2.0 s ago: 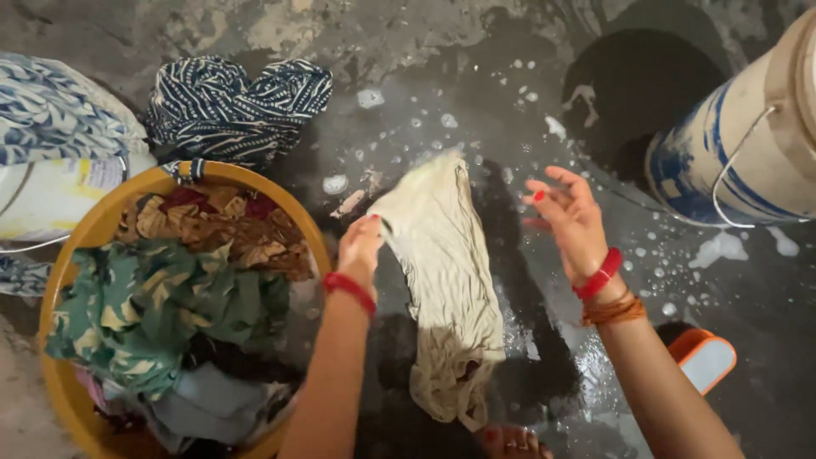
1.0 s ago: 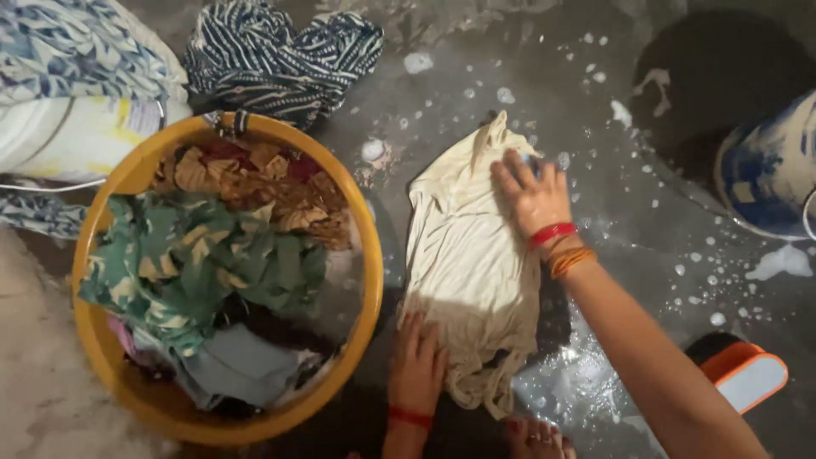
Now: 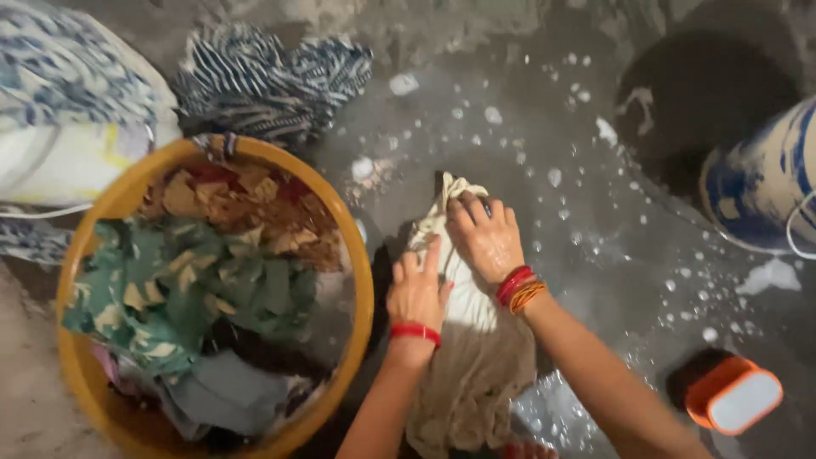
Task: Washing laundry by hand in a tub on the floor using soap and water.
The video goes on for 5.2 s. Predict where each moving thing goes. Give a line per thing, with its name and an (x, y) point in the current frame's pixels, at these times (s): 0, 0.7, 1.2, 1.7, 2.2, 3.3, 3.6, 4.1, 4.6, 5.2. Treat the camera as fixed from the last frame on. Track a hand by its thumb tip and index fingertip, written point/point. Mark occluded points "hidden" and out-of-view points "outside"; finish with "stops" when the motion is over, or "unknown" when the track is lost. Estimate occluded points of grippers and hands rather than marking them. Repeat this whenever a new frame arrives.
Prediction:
cream cloth garment: (469, 319) (464, 306) (459, 307) (475, 303) (492, 334) (490, 334) (493, 346) (485, 328) (487, 330) (494, 324)
blue soap bar: (482, 209) (448, 192) (501, 186) (551, 180) stops
left hand: (447, 282)/(433, 240) (411, 314)/(375, 295) (409, 309)/(378, 285) (453, 321)/(419, 287) (455, 351)/(435, 315) (461, 361)/(445, 322) (460, 358)/(439, 321) (455, 356)/(436, 323) (457, 364)/(439, 330) (458, 363)/(438, 333)
right hand: (453, 233)/(449, 208) (436, 229)/(410, 214) (478, 187)/(468, 158) (482, 191)/(487, 179) (451, 264)/(449, 261) (450, 251)/(449, 247) (450, 257)/(454, 259) (451, 257)/(455, 246) (479, 239)/(467, 221) (441, 287)/(437, 279)

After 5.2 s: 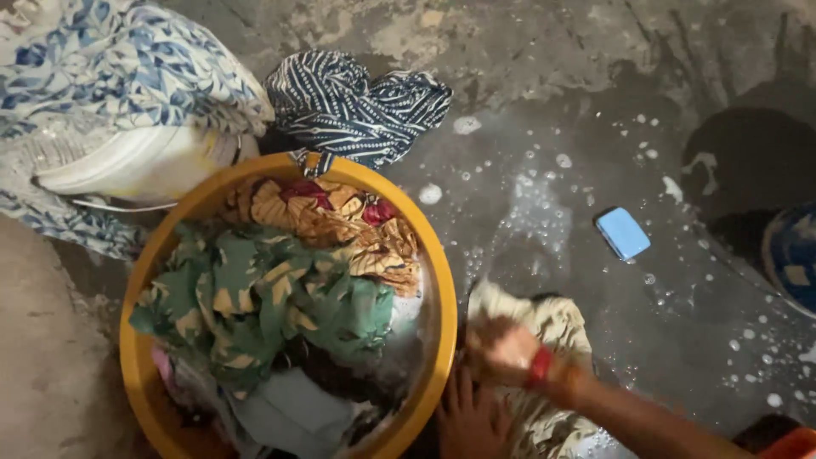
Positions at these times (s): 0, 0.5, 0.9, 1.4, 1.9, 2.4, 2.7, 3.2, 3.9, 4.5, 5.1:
cream cloth garment: (542, 363) (533, 369) (531, 347) (515, 337) (504, 315) (510, 344) (505, 349) (503, 333) (514, 307) (493, 297) (496, 299)
left hand: (501, 401)/(483, 366) (505, 400)/(484, 368) (485, 353)/(463, 342) (493, 345)/(470, 331) (507, 328)/(497, 318) (519, 325)/(515, 321) (466, 308)/(505, 311) (493, 337)/(508, 338) (505, 383)/(474, 365) (474, 345)/(500, 346) (498, 350)/(511, 344)
right hand: (486, 320)/(483, 312) (480, 323)/(480, 318) (557, 269)/(575, 253) (551, 320)/(555, 316) (511, 362)/(514, 370) (508, 344)/(513, 345) (505, 367)/(507, 373) (508, 366)/(513, 373) (536, 368)/(556, 352) (504, 368)/(506, 378) (527, 337)/(535, 355)

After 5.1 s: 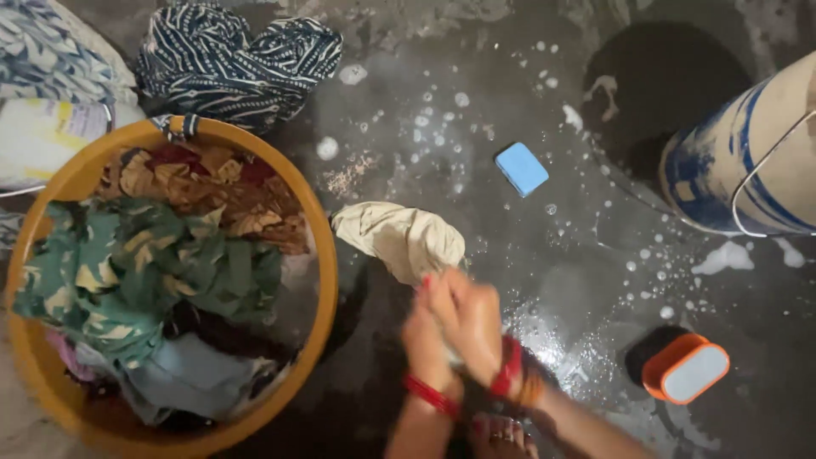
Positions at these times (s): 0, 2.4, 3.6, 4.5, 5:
cream cloth garment: (414, 249) (415, 250) (407, 257) (419, 297) (403, 265)
left hand: (427, 298)/(443, 292) (421, 324)/(432, 325) (400, 344)/(402, 318) (379, 330)/(359, 332) (444, 352)/(407, 345)
right hand: (430, 283)/(441, 299) (409, 299)/(421, 315) (399, 352)/(414, 366) (477, 303)/(483, 293) (423, 325)/(435, 327)

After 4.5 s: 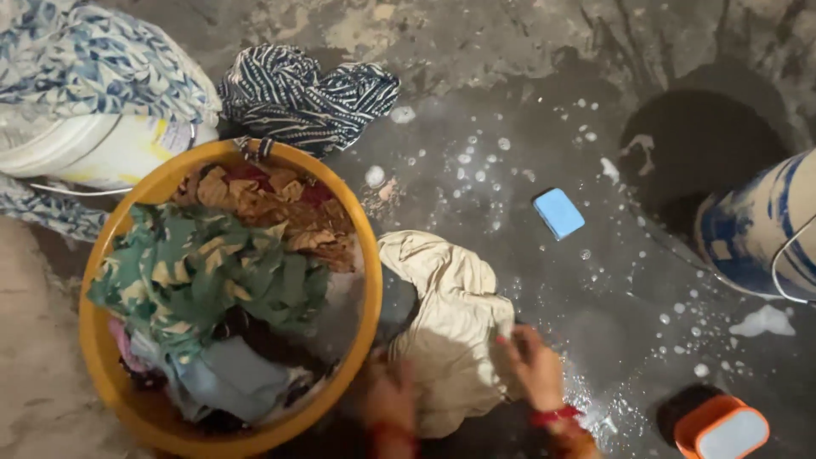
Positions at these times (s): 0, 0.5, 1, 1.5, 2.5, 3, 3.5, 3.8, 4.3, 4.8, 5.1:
cream cloth garment: (449, 331) (442, 294) (473, 358) (486, 363) (484, 376) (441, 401) (434, 411) (448, 414) (448, 390) (473, 368) (479, 343)
blue soap bar: (558, 213) (558, 213) (558, 213) (559, 209) (512, 242) stops
left hand: (408, 361)/(387, 362) (481, 375)/(446, 365) (417, 399)/(424, 404) (472, 359)/(459, 317) (434, 339)/(414, 310) (481, 354)/(489, 364) (471, 355)/(475, 356) (483, 363)/(498, 366) (481, 362)/(479, 349) (424, 289)/(439, 306) (439, 326)/(410, 312)
right hand: (507, 341)/(514, 332) (456, 354)/(467, 358) (556, 394)/(564, 399) (546, 226)/(540, 199) (483, 287)/(477, 252) (472, 324)/(481, 333) (482, 353)/(486, 366) (494, 336)/(500, 353) (484, 368)/(488, 380) (500, 319)/(512, 329) (534, 322)/(570, 300)

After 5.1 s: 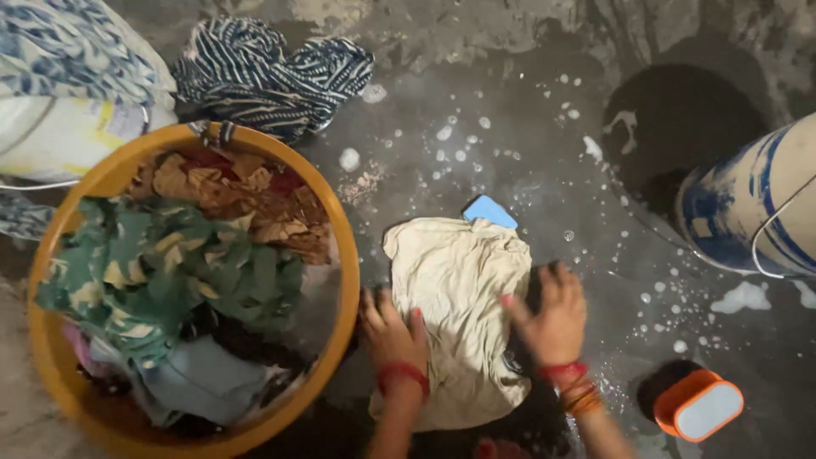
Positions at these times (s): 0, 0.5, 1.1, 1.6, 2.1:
cream cloth garment: (456, 319) (466, 313) (445, 311) (490, 399) outside
left hand: (415, 304)/(385, 290) (451, 332)/(459, 320) (424, 295)/(434, 297) (389, 279)/(407, 247) (254, 408)/(230, 370)
right hand: (513, 295)/(549, 271) (460, 305)/(457, 311) (472, 308)/(478, 315) outside/(419, 411) outside

